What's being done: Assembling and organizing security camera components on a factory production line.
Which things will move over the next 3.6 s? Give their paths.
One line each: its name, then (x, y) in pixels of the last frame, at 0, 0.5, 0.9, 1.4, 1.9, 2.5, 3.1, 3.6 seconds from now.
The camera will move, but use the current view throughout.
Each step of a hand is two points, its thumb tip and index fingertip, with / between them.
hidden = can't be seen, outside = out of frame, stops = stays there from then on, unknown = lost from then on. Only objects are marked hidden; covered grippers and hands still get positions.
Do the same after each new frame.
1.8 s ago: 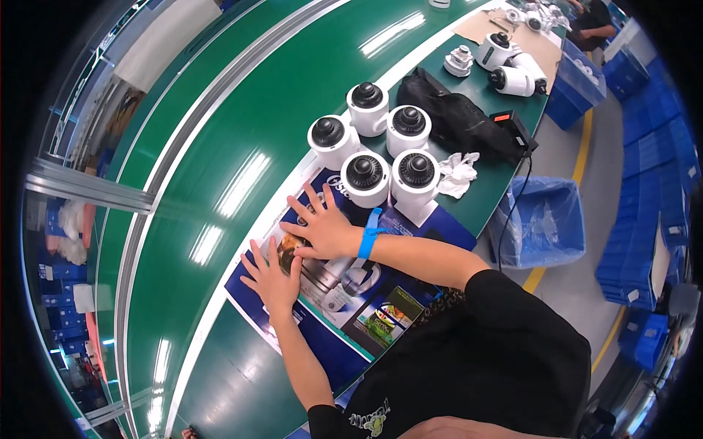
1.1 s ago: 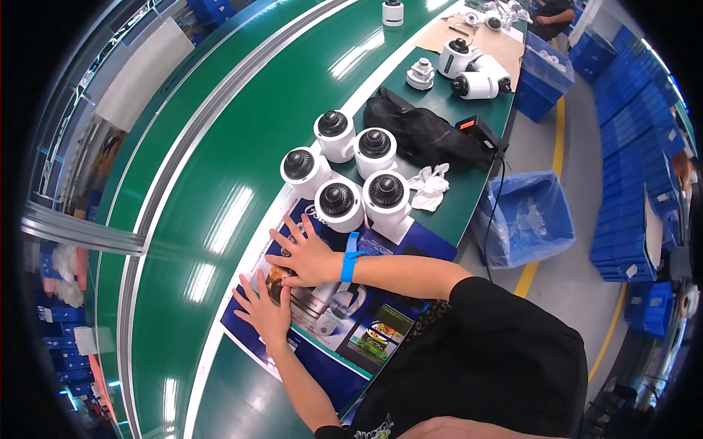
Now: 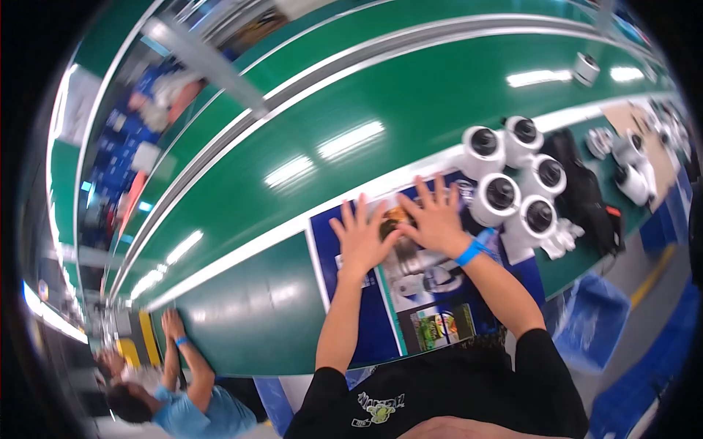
left hand: (397, 234)/(380, 204) (398, 234)/(380, 205) (395, 235)/(378, 206) (385, 233)/(369, 205) stops

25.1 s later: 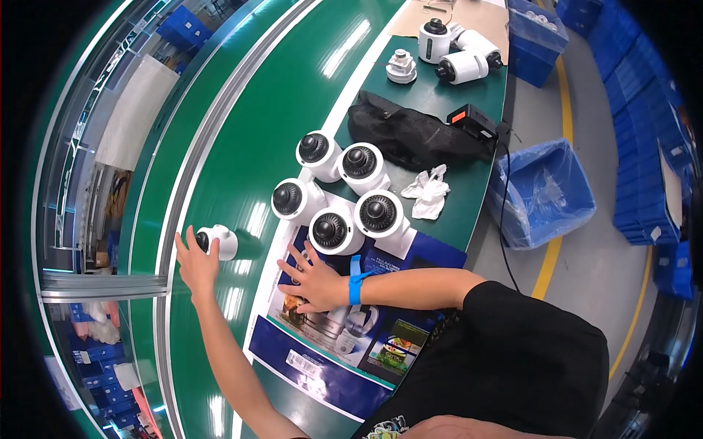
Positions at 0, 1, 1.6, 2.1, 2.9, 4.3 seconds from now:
white cylindrical device with black cone top: (218, 243) (220, 281) (285, 350) (285, 349) (311, 343) (311, 343)
left hand: (214, 242)/(189, 227) (227, 281)/(207, 265) (282, 351)/(234, 340) (277, 346)/(260, 342) unknown

